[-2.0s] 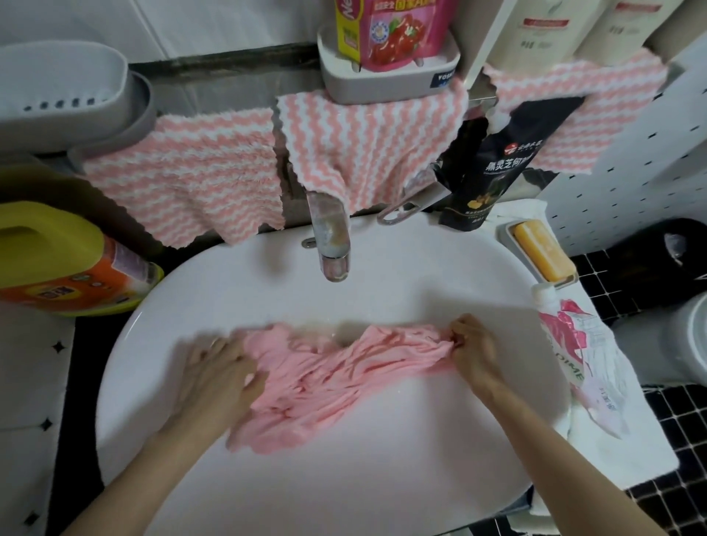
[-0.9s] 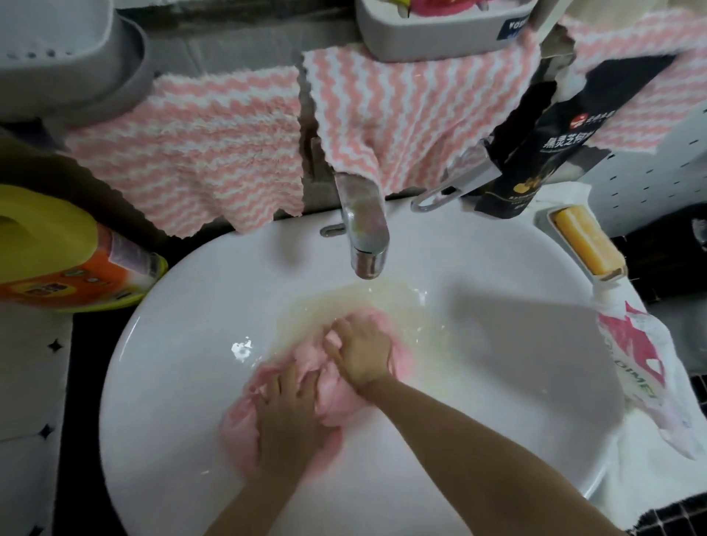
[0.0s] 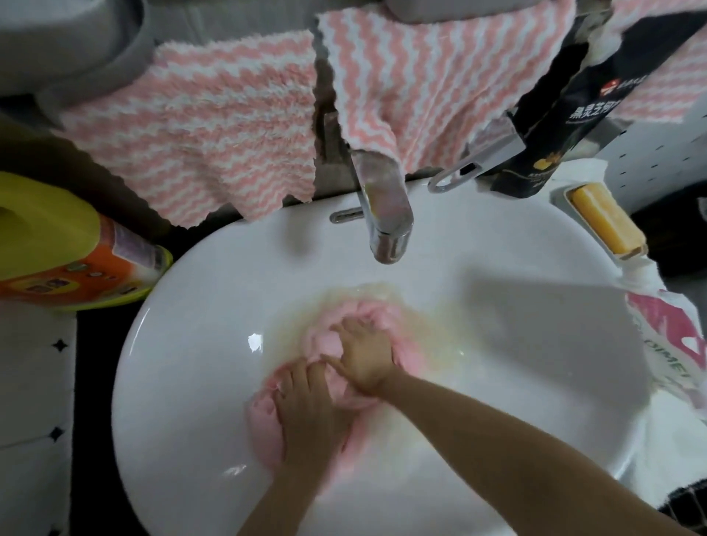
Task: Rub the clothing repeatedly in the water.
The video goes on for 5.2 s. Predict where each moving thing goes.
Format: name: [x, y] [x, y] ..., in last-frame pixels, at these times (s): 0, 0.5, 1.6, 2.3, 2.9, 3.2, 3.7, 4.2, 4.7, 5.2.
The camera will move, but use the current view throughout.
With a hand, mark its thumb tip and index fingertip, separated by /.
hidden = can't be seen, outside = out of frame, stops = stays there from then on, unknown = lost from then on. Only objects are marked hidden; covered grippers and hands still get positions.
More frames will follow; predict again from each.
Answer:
pink garment: [334, 385] [335, 383] [351, 359] [375, 373] [361, 358] [355, 357] [340, 380] [347, 384] [350, 389] [353, 393]
left hand: [356, 398]/[320, 377] [358, 403]/[324, 382] [337, 426]/[297, 359] [340, 410]/[335, 363] [389, 426]/[342, 351] [346, 431]/[330, 369] [353, 403]/[322, 377] [355, 401]/[319, 381] [355, 402]/[320, 380] [350, 404]/[314, 382]
right hand: [320, 347]/[331, 334] [324, 352]/[336, 339] [429, 274]/[436, 261] [418, 332]/[420, 333] [389, 311]/[440, 286] [403, 324]/[409, 306] [331, 353]/[336, 352] [328, 345]/[334, 334] [330, 373]/[328, 358] [326, 368]/[339, 362]

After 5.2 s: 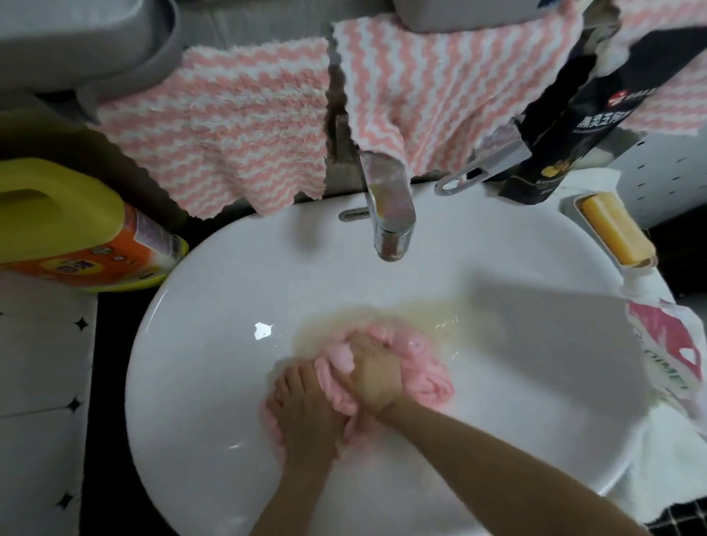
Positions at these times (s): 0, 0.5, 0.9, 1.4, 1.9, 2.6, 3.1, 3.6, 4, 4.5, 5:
pink garment: [353, 387] [354, 383] [374, 362] [361, 346] [369, 373] [361, 367] [341, 377] [343, 376] [348, 371] [359, 358] [360, 379]
left hand: [350, 398]/[317, 374] [345, 398]/[316, 381] [317, 404]/[301, 366] [386, 419]/[331, 366] [347, 399]/[324, 365] [374, 441]/[334, 367] [339, 400]/[318, 368] [339, 396]/[319, 378] [349, 404]/[320, 377] [333, 403]/[314, 372] [322, 408]/[317, 404]
right hand: [329, 361]/[341, 357] [328, 355]/[334, 355] [397, 282]/[404, 287] [431, 380]/[390, 320] [427, 352]/[408, 340] [384, 324]/[418, 306] [327, 390]/[326, 361] [325, 385]/[328, 357] [329, 333]/[336, 318] [376, 282]/[384, 293] [412, 411]/[385, 349]

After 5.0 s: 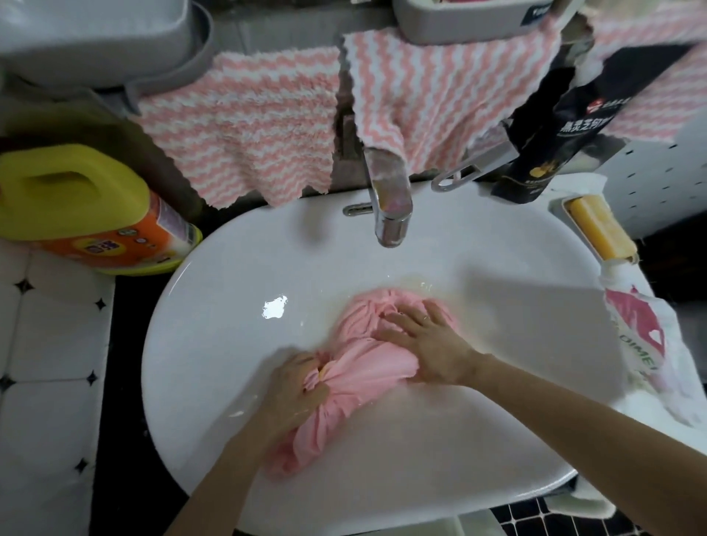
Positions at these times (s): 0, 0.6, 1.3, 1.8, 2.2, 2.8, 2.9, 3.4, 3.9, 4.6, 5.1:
pink garment: [359, 365] [351, 356] [334, 359] [339, 362] [337, 369] [339, 370] [339, 370] [342, 366] [343, 360] [351, 362] [357, 347]
left hand: [323, 387]/[318, 387] [367, 376]/[337, 349] [347, 390]/[321, 365] [354, 379]/[324, 327] [346, 392]/[317, 362] [346, 389]/[323, 364] [345, 387]/[321, 366] [343, 382]/[322, 360] [351, 395]/[321, 352] [352, 387]/[342, 353] [381, 380]/[341, 326]
right hand: [407, 396]/[383, 339] [401, 297]/[432, 277] [339, 370]/[337, 342] [342, 319]/[346, 304] [326, 347]/[334, 338] [326, 328]/[337, 333] [332, 304]/[341, 320] [333, 289]/[339, 311] [346, 287]/[352, 308] [407, 342]/[394, 327] [376, 304]/[410, 273]

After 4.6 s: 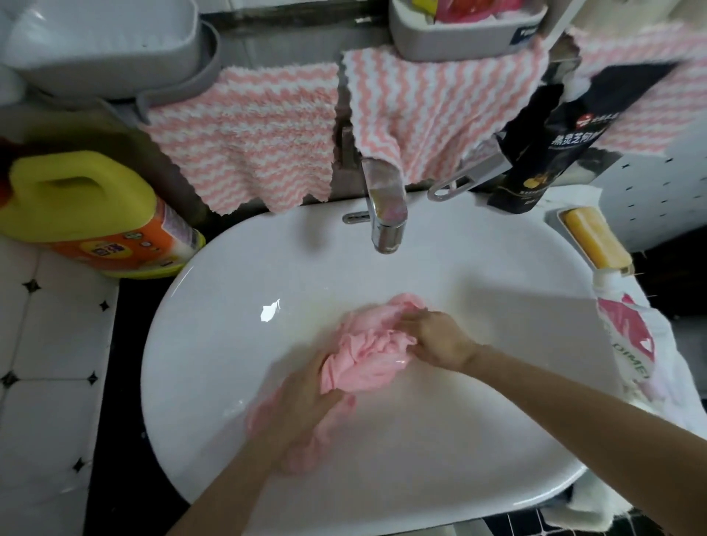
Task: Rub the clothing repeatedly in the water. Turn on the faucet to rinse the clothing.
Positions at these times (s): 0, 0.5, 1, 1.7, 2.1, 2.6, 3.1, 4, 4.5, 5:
pink garment: [348, 368] [354, 353] [335, 369] [341, 374] [343, 377] [330, 366] [298, 362] [339, 402] [339, 433] [350, 426]
left hand: [348, 392]/[339, 359] [376, 385]/[339, 332] [346, 390]/[314, 353] [341, 384]/[326, 353] [336, 380]/[328, 356] [304, 390]/[287, 366] [254, 385]/[240, 375] [346, 471]/[370, 441] [354, 437]/[362, 367] [360, 433]/[349, 402]
right hand: [404, 349]/[391, 334] [374, 310]/[408, 281] [326, 377]/[327, 356] [331, 367]/[333, 344] [330, 366]/[335, 361] [411, 328]/[407, 320] [378, 364]/[370, 351] [338, 342]/[365, 298] [345, 392]/[341, 388] [388, 368]/[374, 355]

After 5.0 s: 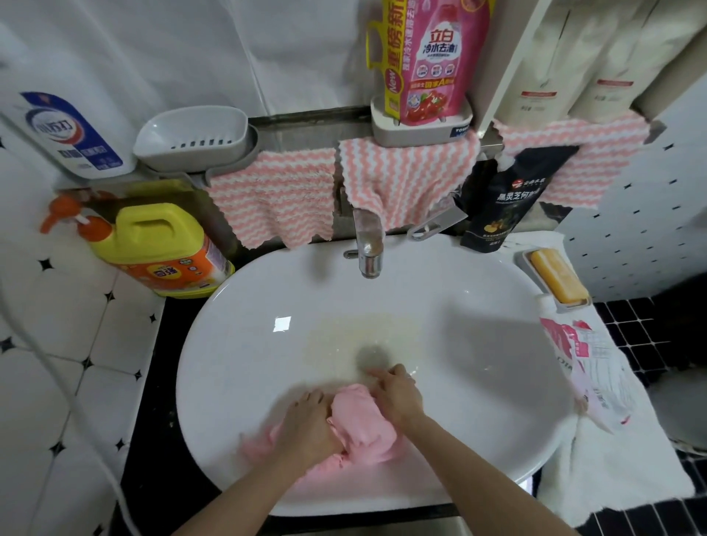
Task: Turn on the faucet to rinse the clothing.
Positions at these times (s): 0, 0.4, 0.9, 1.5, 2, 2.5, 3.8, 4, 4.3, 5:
pink garment: [342, 431] [340, 436] [330, 442] [329, 441] [335, 440] [341, 430] [339, 429] [354, 403] [378, 363] [376, 367]
left hand: [349, 434]/[342, 410] [344, 453]/[334, 410] [347, 451]/[329, 397] [335, 432]/[327, 393] [335, 437]/[331, 403] [337, 441]/[323, 395] [334, 438]/[323, 411] [345, 407]/[347, 365] [375, 373]/[371, 328] [378, 397]/[363, 347]
right hand: [378, 382]/[368, 372] [349, 372]/[356, 356] [337, 421]/[353, 392] [352, 413]/[354, 403] [352, 419]/[357, 415] [401, 301]/[384, 291] [382, 351]/[393, 353] [376, 333]/[381, 344] [425, 334]/[432, 320] [372, 351]/[373, 324]

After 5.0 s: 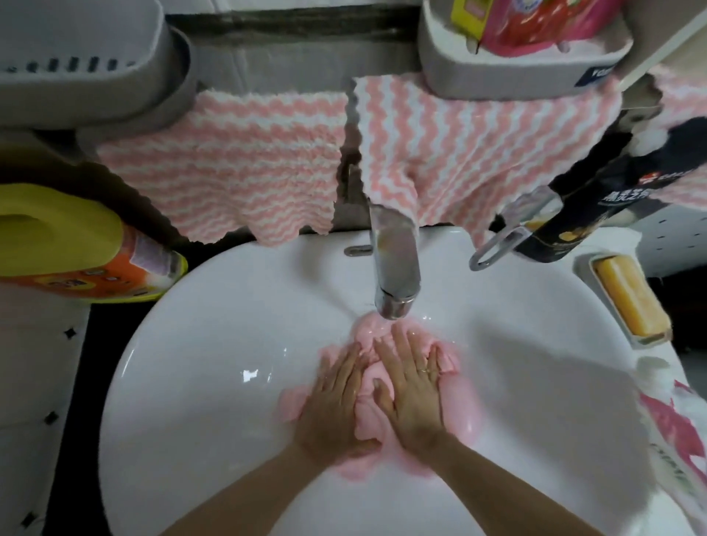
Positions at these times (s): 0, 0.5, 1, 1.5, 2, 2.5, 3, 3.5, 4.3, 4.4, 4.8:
pink garment: [381, 396] [377, 396] [391, 419] [373, 394] [379, 419] [372, 396] [380, 396] [387, 437] [393, 389] stops
left hand: [381, 433]/[364, 364] [382, 454]/[352, 357] [350, 416]/[358, 367] [367, 379]/[364, 346] [378, 412]/[374, 383] [364, 387]/[358, 378] [378, 337]/[359, 314] [373, 396]/[366, 382] [372, 380]/[371, 366] [367, 360]/[363, 354] [369, 374]/[364, 361]
right hand: [377, 378]/[378, 339] [385, 436]/[393, 341] [419, 429]/[400, 402] [389, 364]/[393, 333] [392, 401]/[389, 394] [378, 388]/[381, 383] [394, 331]/[401, 323] [389, 387]/[394, 402] [381, 376]/[382, 367] [382, 340]/[383, 356] [379, 373]/[383, 357]

